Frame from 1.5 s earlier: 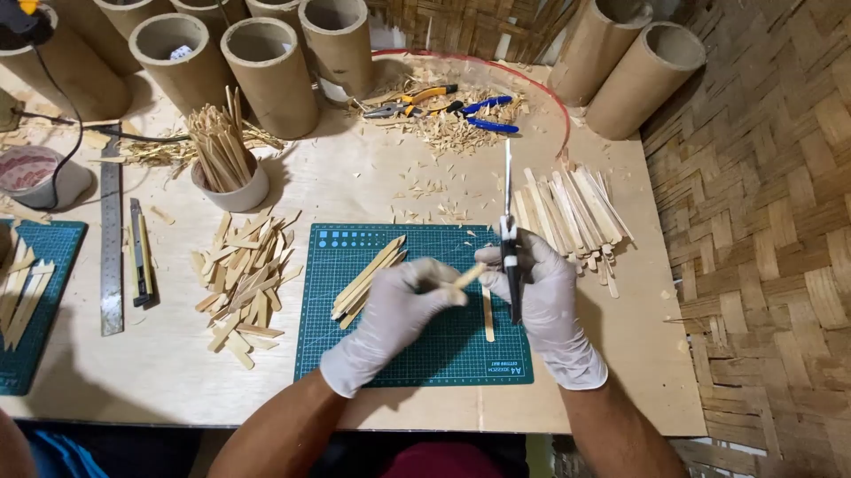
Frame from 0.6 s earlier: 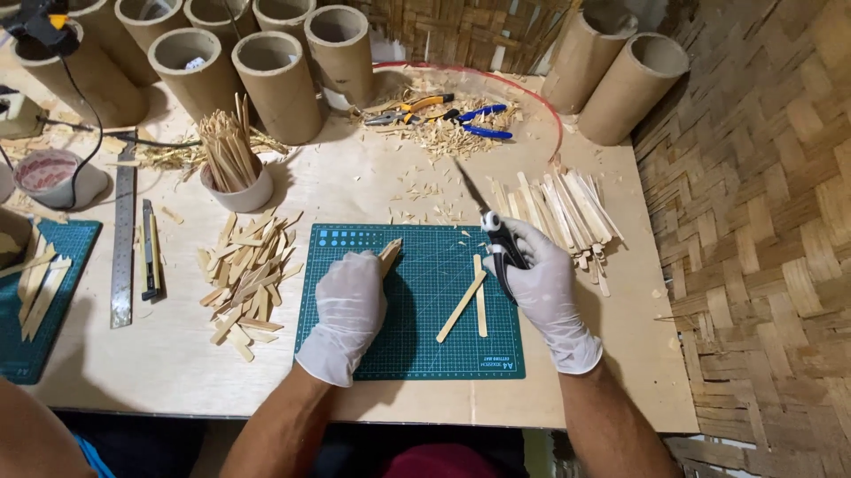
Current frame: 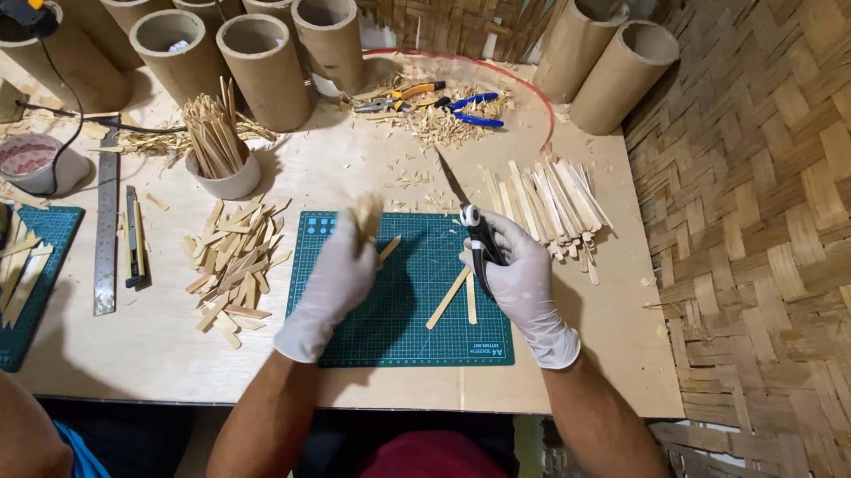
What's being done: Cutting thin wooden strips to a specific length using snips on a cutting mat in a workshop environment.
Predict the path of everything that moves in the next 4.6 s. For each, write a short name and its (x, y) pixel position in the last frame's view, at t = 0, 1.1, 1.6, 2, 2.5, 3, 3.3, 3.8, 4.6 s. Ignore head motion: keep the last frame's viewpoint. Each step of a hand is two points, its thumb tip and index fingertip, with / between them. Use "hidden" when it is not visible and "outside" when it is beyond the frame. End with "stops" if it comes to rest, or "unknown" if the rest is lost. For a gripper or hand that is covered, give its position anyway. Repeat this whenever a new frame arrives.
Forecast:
black and white scissors: (471, 218) (474, 212) (478, 212) (484, 211) (506, 206) (542, 184) (545, 180) (497, 208) (451, 259)
bundle of pointed wooden sticks: (364, 223) (364, 212) (356, 229) (366, 233) (353, 215) (327, 249) stops
flat wooden craft stick: (448, 297) (448, 297) (448, 297) (448, 297) (448, 297) (448, 297) (464, 273) (400, 225) (412, 257)
left hand: (375, 238)/(377, 227) (384, 214)/(391, 202) (402, 228)/(377, 201) (410, 230)/(384, 236) (378, 209)/(362, 213) (417, 265)/(399, 225) (455, 285)/(449, 283) (401, 218)/(409, 209) (418, 234)/(418, 224)
right hand: (454, 254)/(476, 208) (455, 252)/(477, 211) (458, 252)/(479, 212) (463, 250)/(486, 210) (480, 240)/(504, 203) (513, 221)/(537, 192) (514, 218)/(537, 190) (469, 243)/(475, 217) (440, 299)/(437, 271)

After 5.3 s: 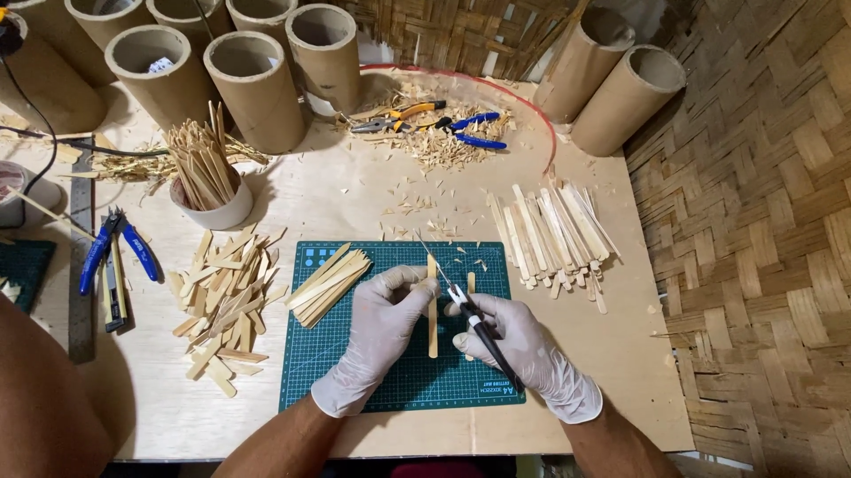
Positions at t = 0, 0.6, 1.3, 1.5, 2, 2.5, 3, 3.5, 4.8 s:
left hand: (434, 283)/(437, 281) (451, 289)/(453, 290) (443, 290)/(448, 292) (439, 286)/(442, 288) (427, 271)/(431, 269) (442, 278)/(437, 268) (435, 283)/(431, 273) (432, 281)/(431, 284) (445, 290)/(443, 290)
right hand: (452, 341)/(447, 319) (450, 341)/(446, 319) (453, 340)/(449, 329) (450, 332)/(451, 327) (452, 323)/(449, 303) (448, 344)/(443, 310) stops

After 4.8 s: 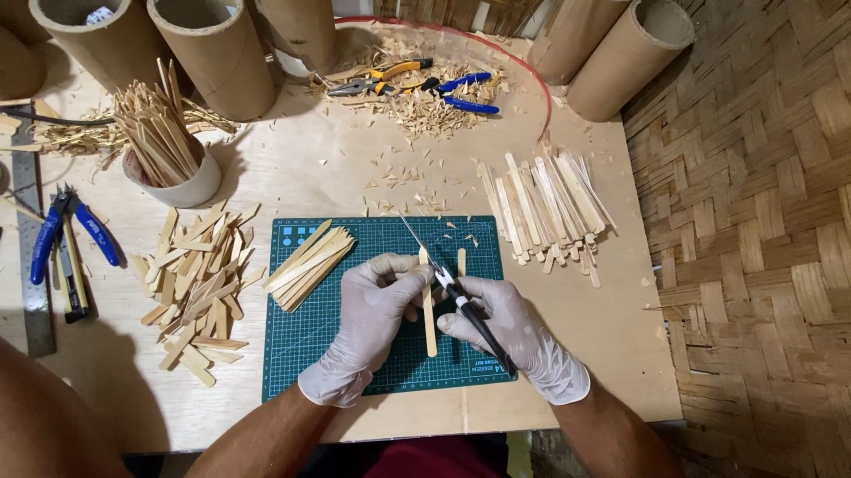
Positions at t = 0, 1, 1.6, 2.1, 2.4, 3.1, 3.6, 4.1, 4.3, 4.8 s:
black and white scissors: (449, 285) (523, 236) (535, 229) (536, 228) (535, 227) (466, 234) (475, 223) (509, 220) (504, 224) (468, 257)
flat wooden craft stick: (427, 303) (367, 259) (373, 275) (331, 270) (329, 278) (324, 294) stops
flat wooden craft stick: (461, 274) (461, 274) (461, 274) (461, 274) (461, 274) (461, 274) (467, 299) (470, 321) (447, 305) (406, 301)
left hand: (434, 271)/(431, 271) (382, 257)/(379, 244) (380, 273)/(376, 258) (353, 271)/(346, 253) (379, 265)/(369, 243) (457, 335)/(444, 309) (455, 334)/(451, 303) (479, 298)/(482, 287) (449, 283)/(455, 288) (412, 266)/(412, 276)
right hand: (436, 326)/(435, 305) (492, 259)/(498, 240) (501, 253)/(510, 235) (504, 254)/(512, 233) (499, 256)/(512, 231) (473, 265)/(470, 223) (466, 260)/(474, 206) (475, 267)/(479, 228) (474, 259)/(474, 227) (449, 299)/(447, 262)

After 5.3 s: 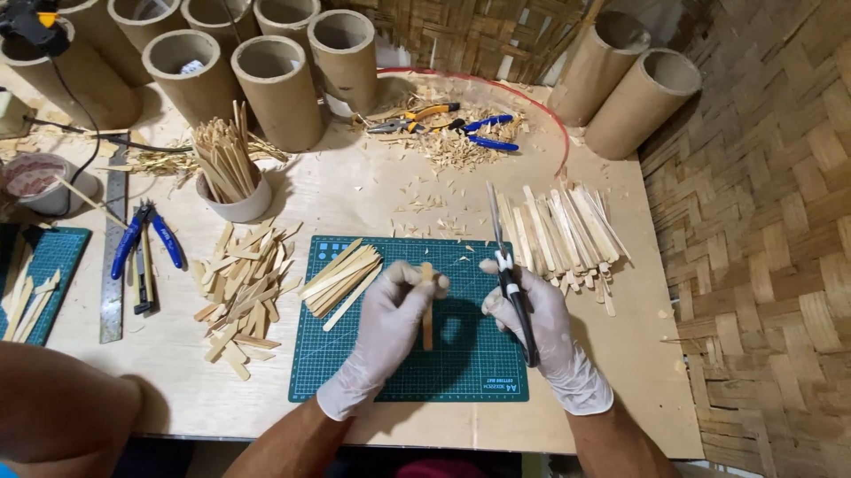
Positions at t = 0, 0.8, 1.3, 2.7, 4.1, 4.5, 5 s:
black and white scissors: (507, 268) (479, 287) (464, 305) stops
flat wooden craft stick: (427, 307) (433, 302) (431, 304) (447, 314) (437, 305) (436, 309) (436, 312)
left hand: (432, 283)/(433, 290) (438, 278)/(437, 271) (442, 279)/(441, 272) (450, 288)/(448, 292) (443, 276)/(442, 275) stops
right hand: (483, 299)/(483, 271) (469, 330)/(461, 295) (452, 344)/(450, 304) (453, 340)/(451, 323) (454, 339)/(450, 311) (451, 346)/(449, 318) (451, 346)/(451, 323)

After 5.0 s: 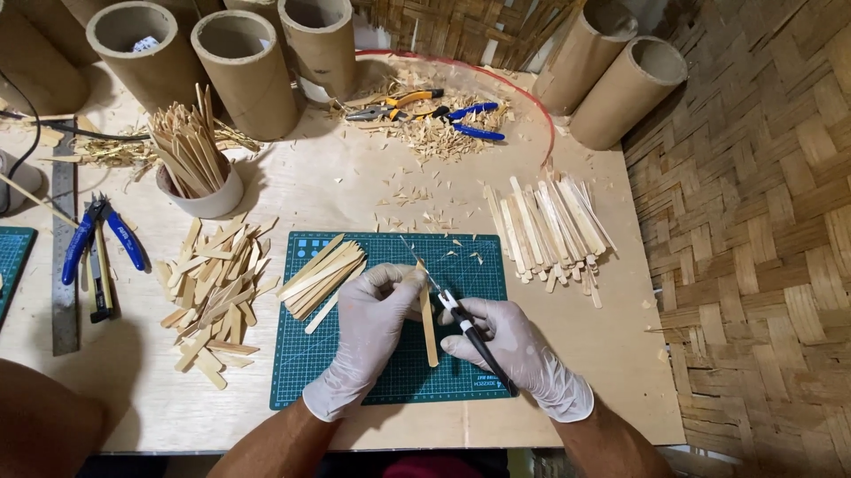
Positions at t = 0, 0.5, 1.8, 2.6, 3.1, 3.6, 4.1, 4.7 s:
black and white scissors: (451, 305) (456, 307) (472, 280) (466, 284) (465, 286) (477, 276) (523, 250) (556, 239)
flat wooden craft stick: (427, 315) (437, 328) (437, 312) (443, 314) (443, 319) (448, 301) (340, 297) hidden
left hand: (428, 273)/(427, 276) (438, 284)/(433, 295) (432, 279)/(432, 283) (433, 281)/(433, 267) (436, 283)/(430, 259) (455, 293)/(449, 284) (347, 268)/(345, 258) (354, 289)/(323, 263)
right hand: (442, 347)/(440, 322) (447, 348)/(441, 321) (459, 314)/(455, 300) (451, 326)/(445, 297) (451, 333)/(452, 293) (452, 322)/(462, 277) (488, 281)/(507, 242) (516, 264)/(546, 233)

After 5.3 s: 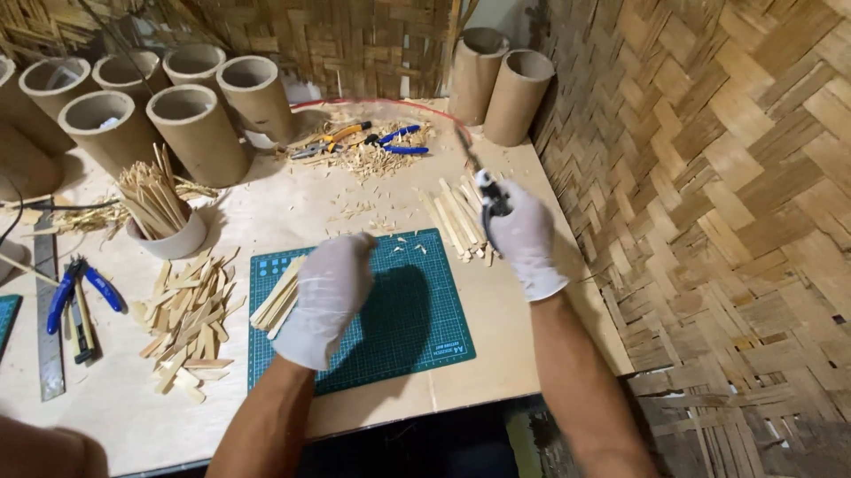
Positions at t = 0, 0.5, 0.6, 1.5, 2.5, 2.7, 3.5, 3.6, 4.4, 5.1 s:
black and white scissors: (484, 183) (458, 206) (463, 200) (404, 255) (407, 273) (410, 275) (408, 273) stops
flat wooden craft stick: hidden hidden hidden (378, 264) (386, 280) (385, 280) (388, 282) (386, 282) (391, 289) (389, 288)
left hand: (364, 262)/(375, 248) (403, 258)/(398, 249) (402, 253)/(399, 242) (377, 243)/(376, 237) (388, 261)/(385, 255) (386, 261)/(385, 255) (389, 260)/(388, 255) stops
right hand: (486, 205)/(489, 191) (464, 227)/(470, 210) (460, 222)/(470, 202) (395, 285)/(394, 271) (401, 306)/(400, 285) (406, 307)/(401, 284) (405, 307)/(400, 284) (403, 308)/(400, 284) (400, 311)/(398, 289) (396, 305)/(398, 293)

